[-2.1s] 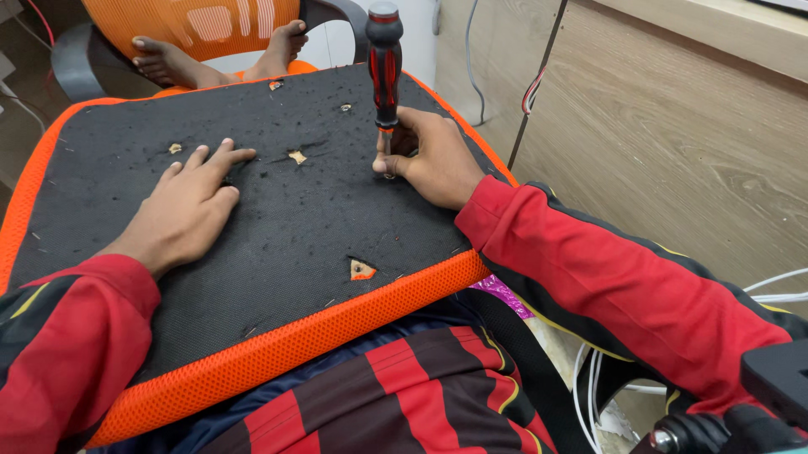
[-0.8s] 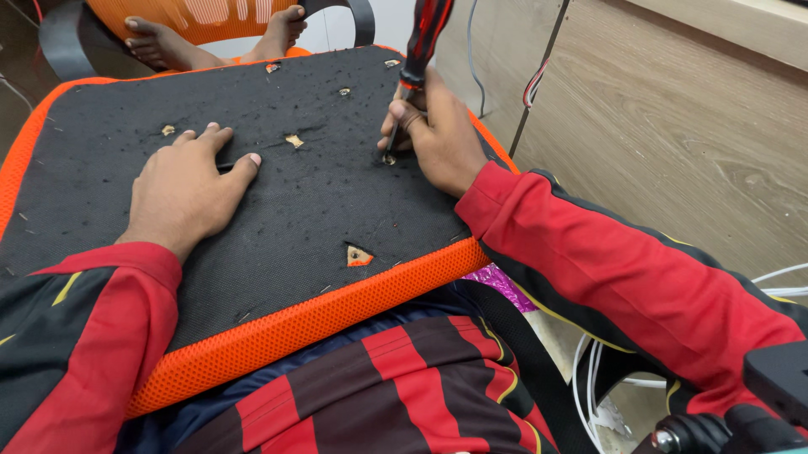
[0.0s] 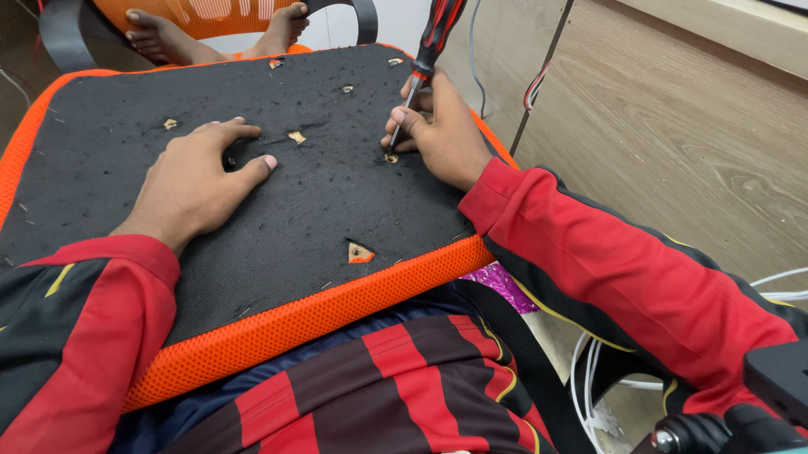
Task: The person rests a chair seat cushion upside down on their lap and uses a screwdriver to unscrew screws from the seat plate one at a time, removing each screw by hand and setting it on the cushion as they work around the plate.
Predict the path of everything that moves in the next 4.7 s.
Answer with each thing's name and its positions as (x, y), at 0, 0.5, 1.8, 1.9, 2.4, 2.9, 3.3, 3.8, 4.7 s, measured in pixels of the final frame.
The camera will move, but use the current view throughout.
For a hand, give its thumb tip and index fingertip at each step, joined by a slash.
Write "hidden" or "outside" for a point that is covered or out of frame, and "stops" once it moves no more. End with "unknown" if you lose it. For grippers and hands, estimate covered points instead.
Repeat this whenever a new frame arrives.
red and black screwdriver: (423, 69) (425, 69) (411, 66) (440, 50) (487, 53) (496, 61) (487, 46) (400, 69) (412, 70)
small black screw: (231, 163) hidden hidden hidden hidden hidden hidden hidden (221, 180)
left hand: (266, 164)/(251, 131) (293, 191)/(289, 137) (260, 166)/(224, 119) (261, 168)/(228, 119) (274, 177)/(255, 126) (273, 179)/(257, 128) (273, 178)/(257, 128) (277, 182)/(261, 126) (253, 194)/(264, 153)
right hand: (401, 108)/(405, 94) (401, 109)/(406, 96) (392, 116)/(391, 111) (414, 89)/(414, 85) (445, 82)/(440, 81) (455, 68)/(450, 71) (465, 59)/(460, 67) (378, 99)/(376, 108) (396, 124)/(395, 104)

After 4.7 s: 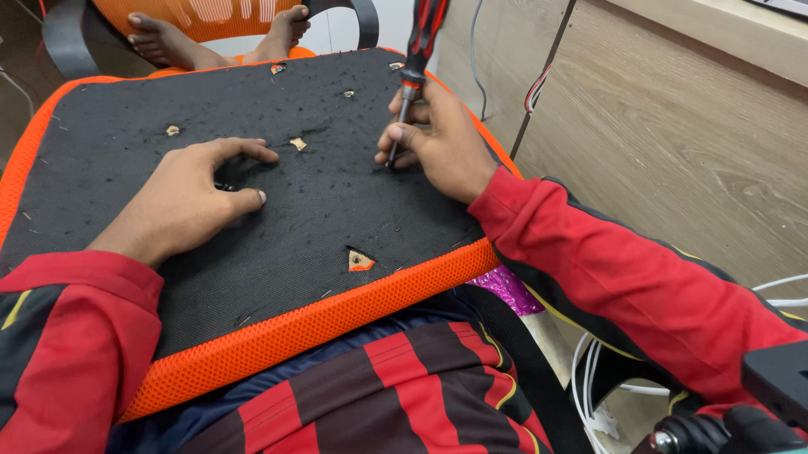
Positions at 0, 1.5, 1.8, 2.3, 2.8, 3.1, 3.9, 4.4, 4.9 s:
red and black screwdriver: (414, 76) (466, 69) (483, 74) (473, 71) (470, 66) (452, 67) (418, 69) (412, 67) (406, 65)
small black screw: (225, 187) (367, 158) (358, 147) (391, 147) (397, 154) stops
left hand: (257, 200)/(267, 159) (362, 156)/(367, 142) (354, 140)/(355, 131) (389, 144)/(384, 132) (397, 163)/(392, 147) (394, 163)/(389, 150) (393, 162)/(385, 155) stops
right hand: (398, 129)/(397, 110) (433, 110)/(440, 92) (446, 104)/(451, 95) (437, 107)/(442, 94) (433, 107)/(439, 92) (416, 115)/(423, 103) (393, 121)/(408, 100) (402, 119)/(393, 103) (399, 118)/(389, 105)

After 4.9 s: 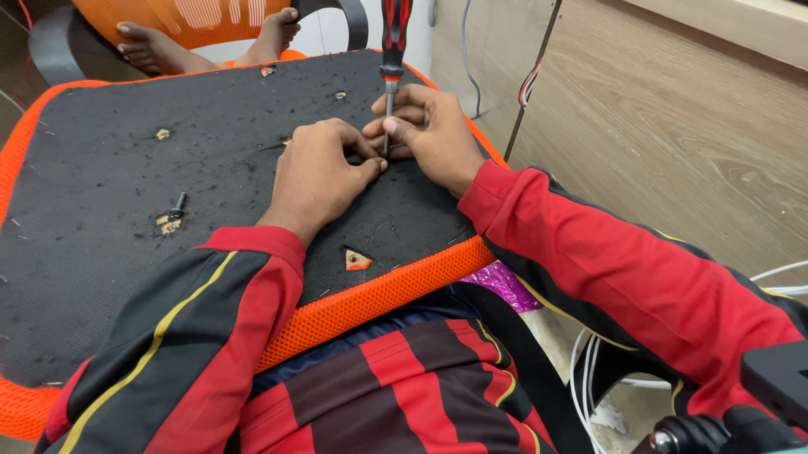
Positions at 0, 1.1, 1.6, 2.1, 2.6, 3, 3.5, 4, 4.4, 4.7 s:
red and black screwdriver: (393, 68) (389, 73) (382, 74) (385, 74) (385, 74) (380, 74) (388, 72) (380, 74) stops
left hand: (380, 168)/(372, 160) (381, 170)/(352, 132) stops
right hand: (388, 121)/(378, 109) (387, 128)/(370, 111) (380, 132)/(371, 120) (381, 132)/(372, 117) (382, 130)/(370, 120) (382, 133)/(373, 122) (383, 128)/(373, 112) (382, 130)/(369, 118) (380, 132)/(366, 121) (383, 129)/(371, 114)

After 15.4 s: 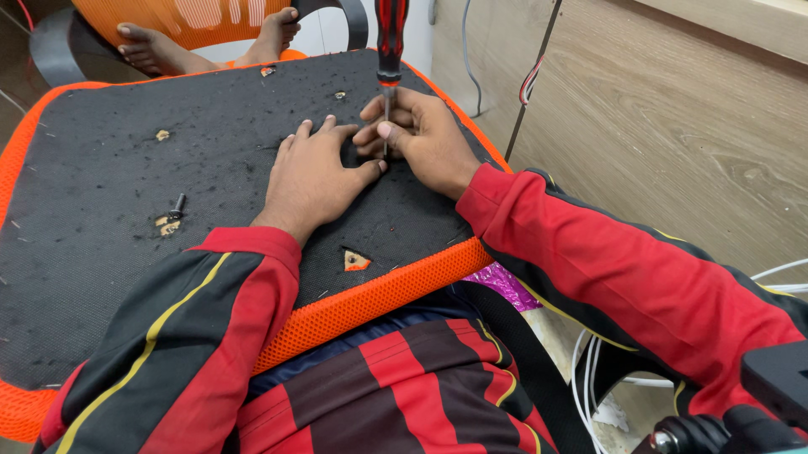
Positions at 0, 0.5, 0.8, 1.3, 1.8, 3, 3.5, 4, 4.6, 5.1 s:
red and black screwdriver: (389, 74) (387, 73) (382, 73) (377, 76) (381, 72) (392, 71) (385, 74) (379, 73) (369, 71) (382, 71)

